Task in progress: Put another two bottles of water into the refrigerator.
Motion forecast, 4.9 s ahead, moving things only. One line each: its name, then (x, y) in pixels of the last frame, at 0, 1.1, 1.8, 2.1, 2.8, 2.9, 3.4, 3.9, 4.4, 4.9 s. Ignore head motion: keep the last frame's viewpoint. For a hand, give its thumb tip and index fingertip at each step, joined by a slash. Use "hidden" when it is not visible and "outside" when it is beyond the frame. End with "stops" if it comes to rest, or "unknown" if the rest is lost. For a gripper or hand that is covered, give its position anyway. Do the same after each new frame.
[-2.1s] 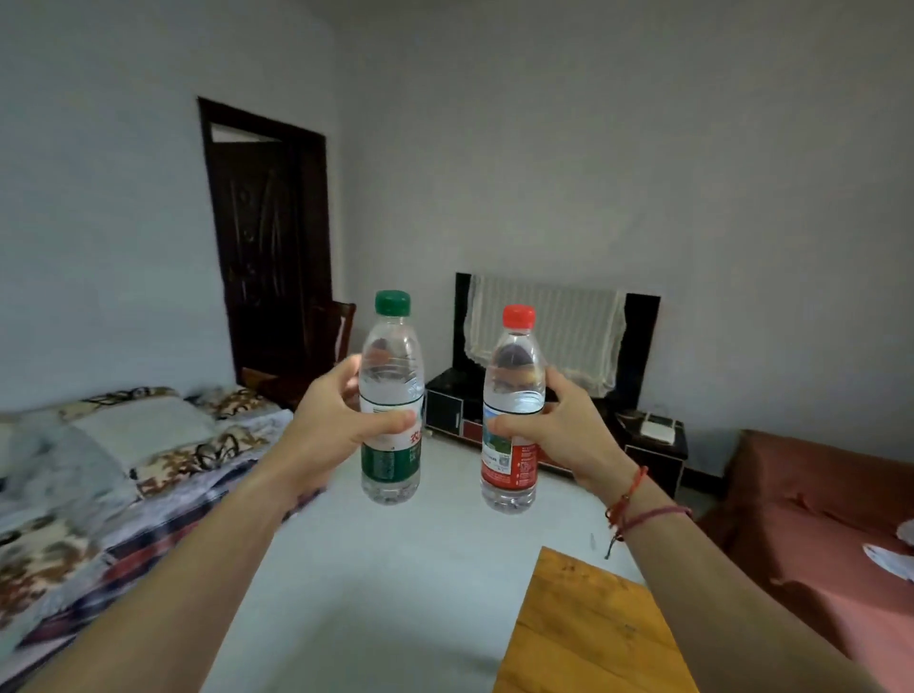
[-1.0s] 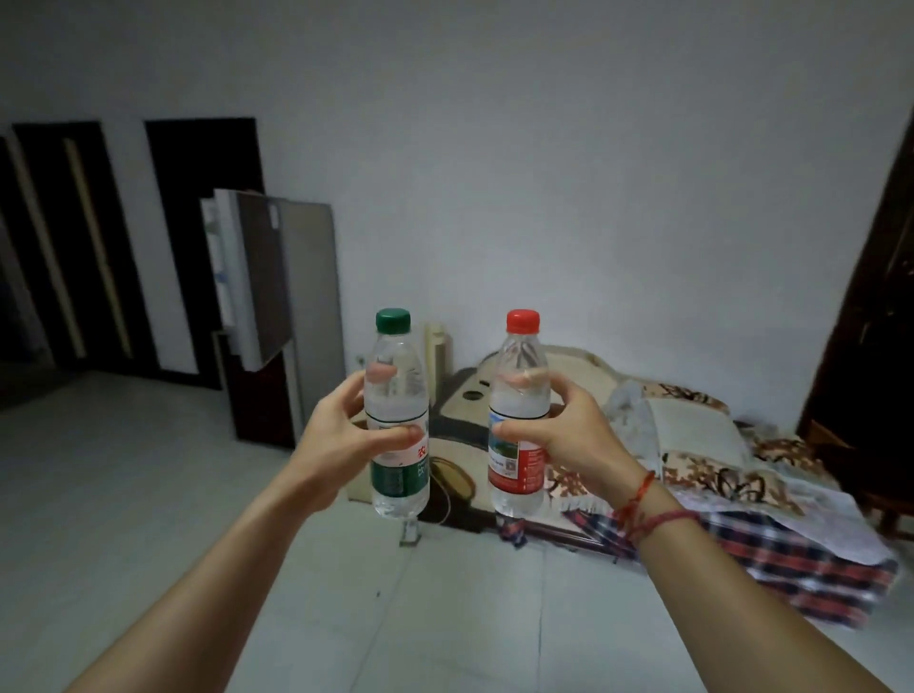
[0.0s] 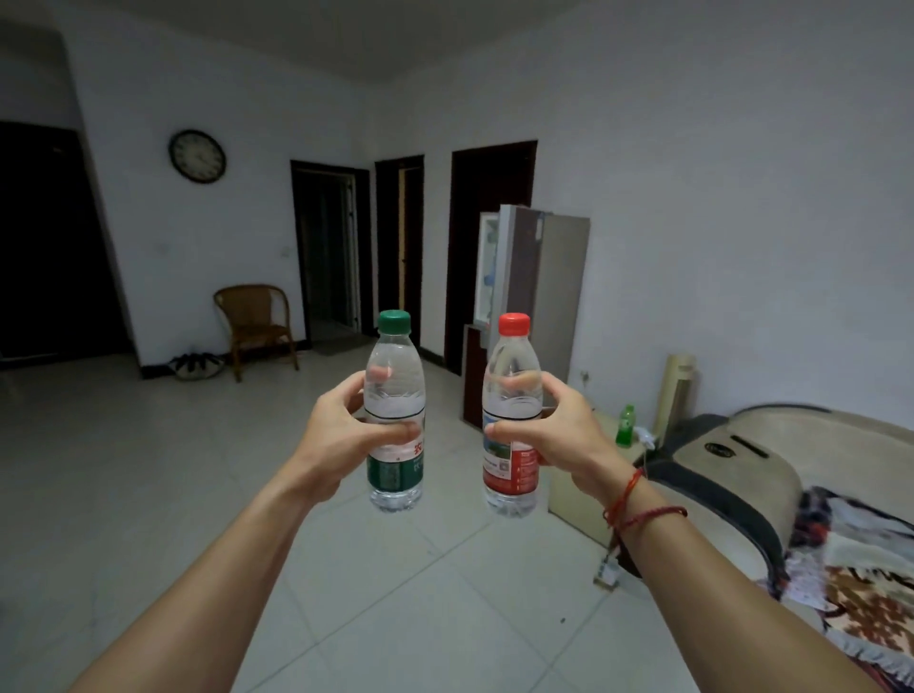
green-capped water bottle: (394, 412) (393, 338) (393, 301) (397, 289) (392, 276) (390, 273) (396, 270) (408, 265) (419, 263) (444, 266)
red-capped water bottle: (511, 416) (453, 340) (434, 305) (433, 291) (421, 282) (418, 278) (421, 274) (431, 269) (439, 268) (460, 270)
left hand: (415, 437)/(402, 379) (406, 348)/(396, 321) (401, 308)/(395, 290) (404, 293)/(399, 279) (397, 281)/(394, 269) (395, 278)/(393, 267) (400, 275)/(398, 265) (411, 268)/(410, 260) (421, 268)/(422, 260) (444, 270)/(447, 263)
right hand: (486, 432)/(502, 389) (438, 346)/(448, 327) (424, 310)/(431, 298) (425, 295)/(431, 285) (415, 286)/(419, 277) (413, 283)/(417, 275) (417, 278)/(421, 270) (426, 272)/(431, 265) (435, 271)/(439, 265) (455, 272)/(463, 268)

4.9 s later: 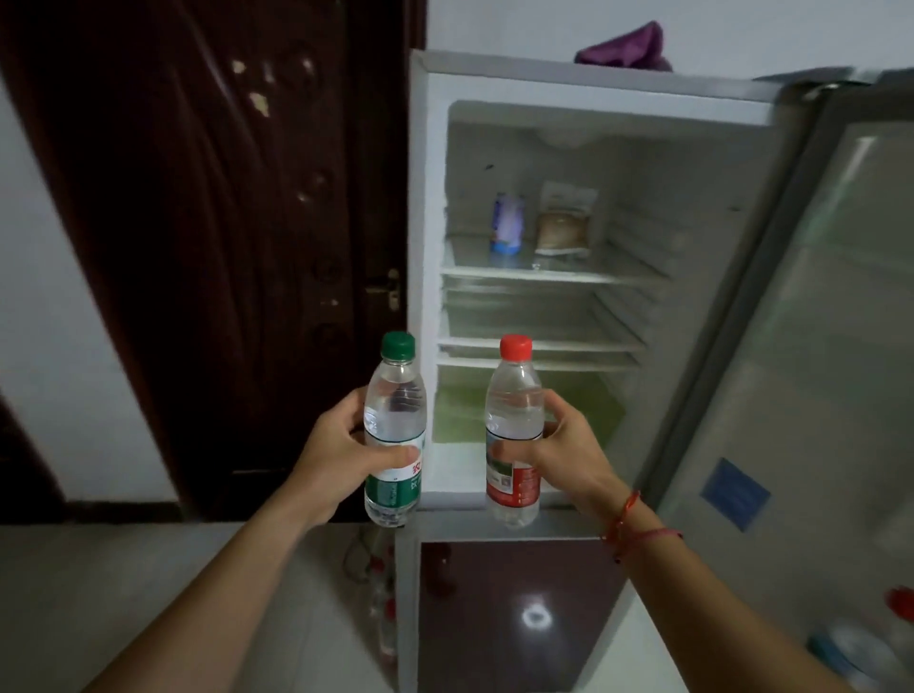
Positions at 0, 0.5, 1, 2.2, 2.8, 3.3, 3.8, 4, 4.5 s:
green-capped water bottle: (394, 430) (556, 393) (673, 422) (737, 460) (743, 502) (739, 518) stops
red-capped water bottle: (514, 432) (655, 433) (769, 488) (809, 527) (795, 559) (792, 576) stops
left hand: (411, 460)/(403, 402) (562, 425)/(563, 377) (677, 455)/(688, 415) (739, 500)/(759, 454) (741, 540)/(762, 497) (735, 556)/(752, 516) (738, 559)/(758, 519) (737, 560)/(756, 519) (734, 540)/(750, 497)
right hand: (495, 455)/(509, 404) (628, 449)/(653, 415) (728, 487)/(778, 470) (763, 519)/(835, 514) (759, 549)/(813, 553) (755, 565)/(814, 575) (758, 568)/(816, 582) (752, 558)/(810, 581) (759, 556)/(828, 572)

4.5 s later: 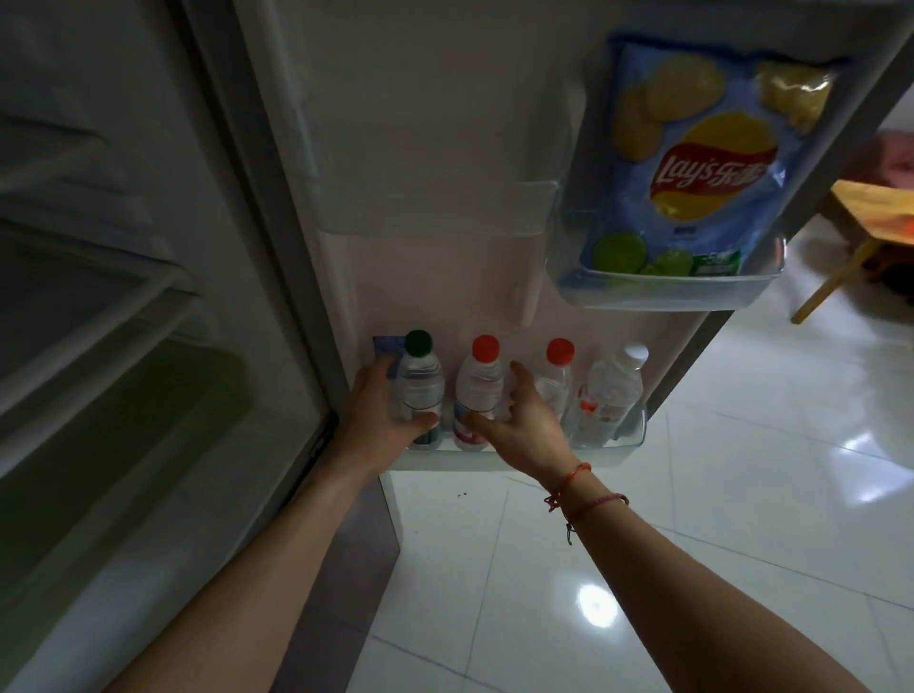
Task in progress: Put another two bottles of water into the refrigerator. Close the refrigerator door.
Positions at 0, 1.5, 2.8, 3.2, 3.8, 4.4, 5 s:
maroon upper refrigerator door: (514, 186) (514, 186) (514, 186) (514, 186) (514, 186) (514, 186) (534, 132)
left hand: (436, 416)/(412, 362) (327, 520)/(230, 436) outside outside (851, 645)/(670, 492) outside/(883, 302) (891, 239)/(902, 159)
right hand: (463, 413)/(497, 369) (415, 471)/(420, 366) outside outside (874, 535)/(862, 399) (868, 385)/(884, 302) (749, 303)/(766, 247)

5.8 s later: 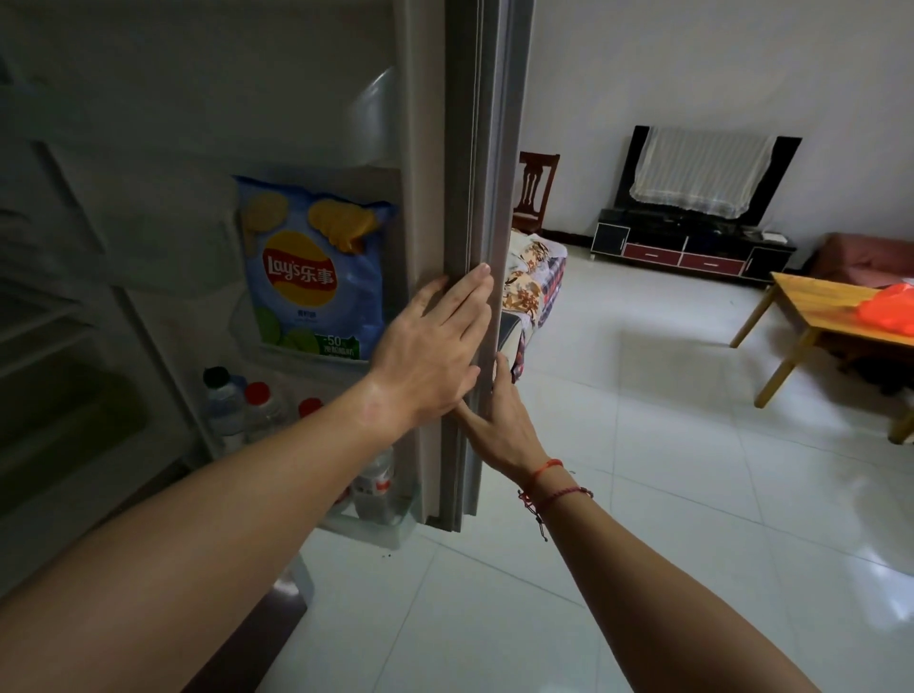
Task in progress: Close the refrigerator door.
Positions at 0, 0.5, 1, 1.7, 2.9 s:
maroon upper refrigerator door: (293, 264) (260, 335) outside outside outside
left hand: (480, 362)/(483, 295) (378, 542)/(365, 435) outside outside outside
right hand: (439, 388)/(493, 344) (371, 545)/(399, 471) outside/(47, 551) outside outside

